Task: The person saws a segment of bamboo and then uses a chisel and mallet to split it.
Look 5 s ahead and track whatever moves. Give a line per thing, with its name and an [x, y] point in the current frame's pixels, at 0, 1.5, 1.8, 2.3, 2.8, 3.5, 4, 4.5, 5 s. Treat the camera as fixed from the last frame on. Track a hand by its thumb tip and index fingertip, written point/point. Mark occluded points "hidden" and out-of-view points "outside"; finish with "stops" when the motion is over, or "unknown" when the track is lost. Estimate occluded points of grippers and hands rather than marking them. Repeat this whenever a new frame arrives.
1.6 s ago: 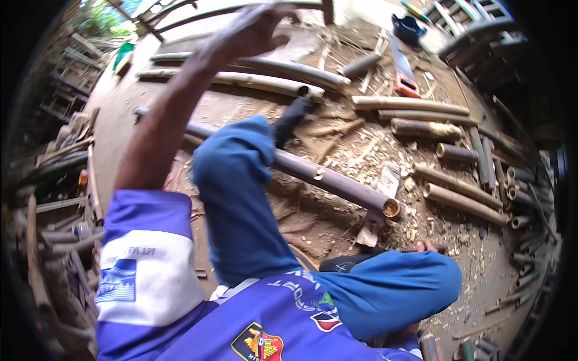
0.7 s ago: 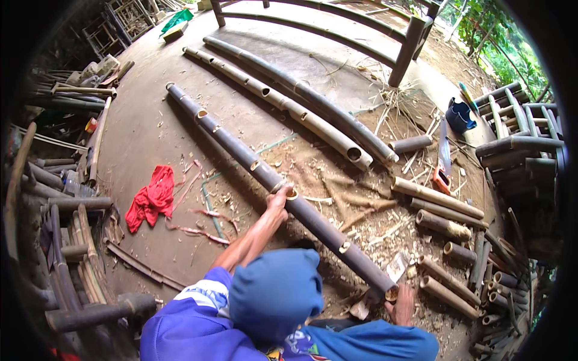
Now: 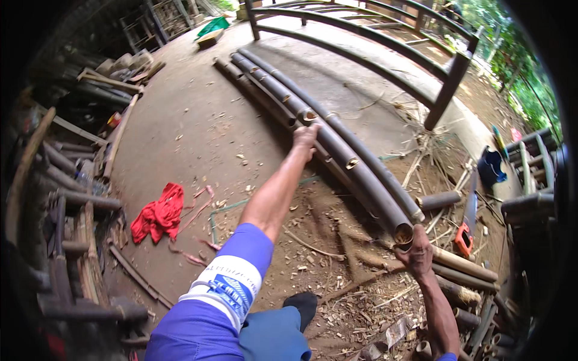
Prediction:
long dark bamboo pole with holes: [323, 134] [302, 118] stops
pale bamboo segment: [462, 264] [462, 264] [462, 264] [462, 264] [465, 257] [428, 218] [415, 251] [393, 276] [381, 283]
notched wooden block: [387, 340] [402, 312] [400, 316] [405, 317] [388, 326] [396, 304] [406, 315] [387, 285] [381, 288]
left hand: [321, 124]/[312, 126] [340, 252]/[340, 236] [306, 307]/[312, 293] [370, 280]/[378, 274] [427, 247]/[425, 236] [327, 257]/[330, 237] [304, 261]/[313, 242] [295, 260]/[308, 244] [321, 280]/[349, 254]
right hand: [398, 246]/[412, 231] [370, 325]/[404, 320] [381, 327]/[402, 323] [381, 327]/[394, 317] [419, 270]/[424, 261] [422, 298]/[440, 291] [375, 316]/[387, 313] [366, 310]/[389, 309] [457, 249]/[465, 239]

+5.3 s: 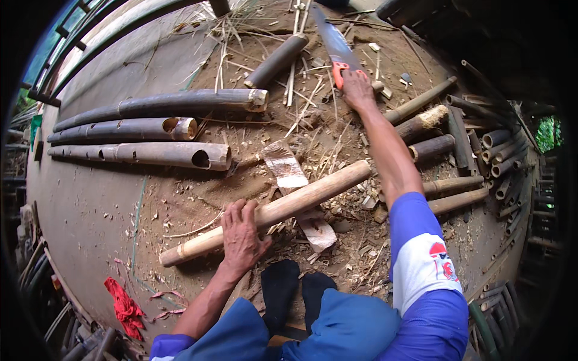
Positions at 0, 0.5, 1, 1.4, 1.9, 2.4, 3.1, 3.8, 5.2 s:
pale bamboo segment: [268, 215] [259, 220] [253, 214] [255, 216] [248, 211] [246, 210] [247, 207] [245, 215] [249, 220]
hand saw with orange handle: [339, 50] [473, 142] [434, 301] [428, 302] [397, 305] [385, 293] [388, 308] [399, 339] [378, 303]
left hand: [264, 237]/[258, 203] [283, 219]/[281, 173] [327, 201]/[323, 181] [337, 205]/[326, 184] [333, 201]/[328, 185] [334, 201]/[327, 185] [335, 199]/[328, 184] [342, 182]/[322, 171] [317, 196]/[319, 190]
right hand: [346, 86]/[345, 72] [486, 199]/[478, 207] [412, 343]/[410, 342] [410, 344]/[410, 340] [421, 336]/[425, 306] [418, 332]/[417, 302] [416, 329]/[422, 299] [396, 341]/[406, 312] [379, 292]/[385, 269]

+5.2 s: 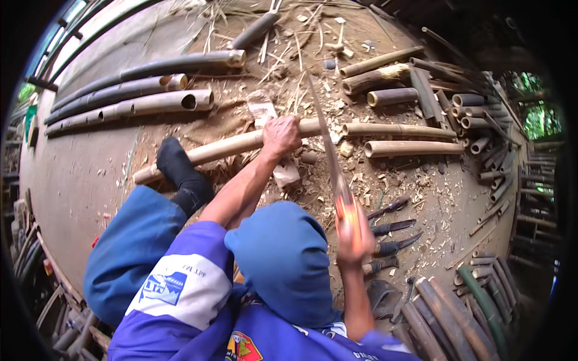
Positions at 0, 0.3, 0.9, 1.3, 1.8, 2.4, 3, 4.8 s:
pale bamboo segment: [230, 146] [229, 144] [236, 145] [237, 143] [214, 75] [211, 68] [201, 47] [218, 150]
hand saw with orange handle: [336, 171] [343, 188] [326, 121] [382, 181] [392, 181] [371, 176] [394, 182] [329, 177]
left hand: [292, 131]/[294, 127] [290, 127]/[294, 125] [296, 134]/[299, 127] [247, 115]/[221, 137] [227, 67]/[193, 57] [233, 61]/[214, 83] [210, 49]/[204, 45] [305, 118]/[290, 123]
right hand: [349, 195]/[353, 176] [358, 234]/[358, 212] [343, 171]/[347, 155] [409, 270]/[412, 242] [417, 273]/[419, 243] [405, 252]/[403, 228] [419, 268]/[421, 243] [349, 233]/[356, 212]

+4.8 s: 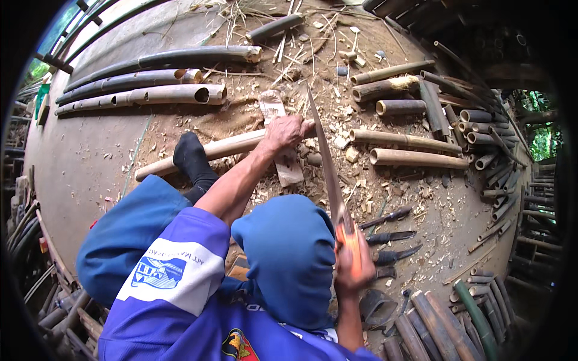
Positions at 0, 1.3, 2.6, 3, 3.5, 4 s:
pale bamboo segment: [226, 147] [226, 149] [237, 146] [237, 146] [219, 121] [161, 129]
hand saw with orange handle: [332, 185] [324, 190] [346, 201] [344, 193] [343, 182] [343, 182]
left hand: [314, 125]/[299, 128] [297, 138]/[298, 132] [231, 91]/[237, 70] [192, 127]/[197, 109] [206, 137]/[215, 120] [194, 116]/[194, 96]
right hand: [347, 239]/[356, 219] [341, 244]/[352, 223] [323, 248]/[335, 228] [353, 204]/[363, 197] [407, 163]/[407, 171] [401, 162]/[393, 153]

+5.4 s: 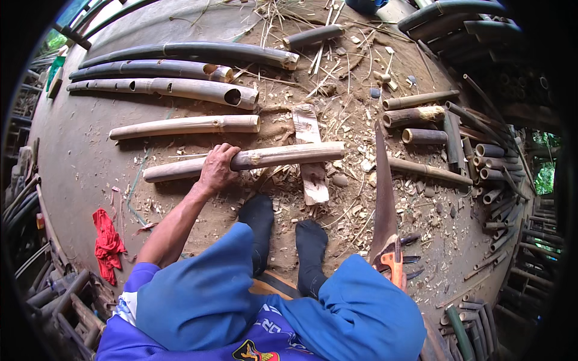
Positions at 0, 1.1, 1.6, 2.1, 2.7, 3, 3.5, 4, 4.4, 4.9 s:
hand saw with orange handle: [385, 212] [372, 208] [372, 207] [373, 207] [385, 210] [379, 209] [367, 221] [358, 184] [352, 197] [353, 153]
left hand: [235, 172]/[239, 149] [234, 169]/[236, 144] [231, 168]/[234, 142] [232, 170]/[235, 143] [289, 161]/[295, 128] [330, 162]/[328, 142] [338, 146]/[324, 141] [340, 146]/[328, 143] [334, 158]/[325, 145] [324, 150]/[325, 144]
right hand: [311, 230]/[314, 223] [301, 229]/[305, 218] [300, 227]/[306, 215] [309, 232]/[316, 218] [391, 277]/[399, 260] [387, 280]/[393, 256] [370, 283]/[377, 260] [362, 237]/[368, 218] [359, 247]/[365, 228] [361, 210]/[368, 192]

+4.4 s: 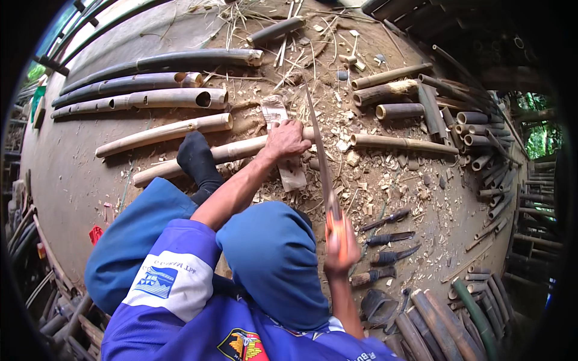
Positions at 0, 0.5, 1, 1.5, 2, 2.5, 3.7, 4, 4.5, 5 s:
pale bamboo segment: [226, 152] [227, 152] [227, 152] [221, 153] [223, 154] [220, 150] [227, 139] [223, 151] stops
hand saw with orange handle: [325, 176] [319, 133] [320, 144] [323, 184] [327, 205] [365, 182] [376, 280] [373, 273] [351, 193] [329, 185]
left hand: [308, 144]/[298, 133] [298, 138]/[298, 133] [298, 144]/[297, 133] [295, 146]/[294, 136] [293, 145]/[291, 133] [298, 127]/[282, 109] [237, 147]/[236, 132] [276, 151]/[268, 121] [307, 121]/[295, 123] [307, 127]/[292, 131]
right hand: [341, 225]/[345, 206] [336, 187]/[342, 170] [333, 198]/[341, 180] [340, 234]/[344, 215] [336, 255]/[342, 237] [383, 268]/[386, 240] [371, 282]/[376, 265] [382, 283]/[383, 267] [369, 257]/[371, 235] [348, 238]/[351, 219]

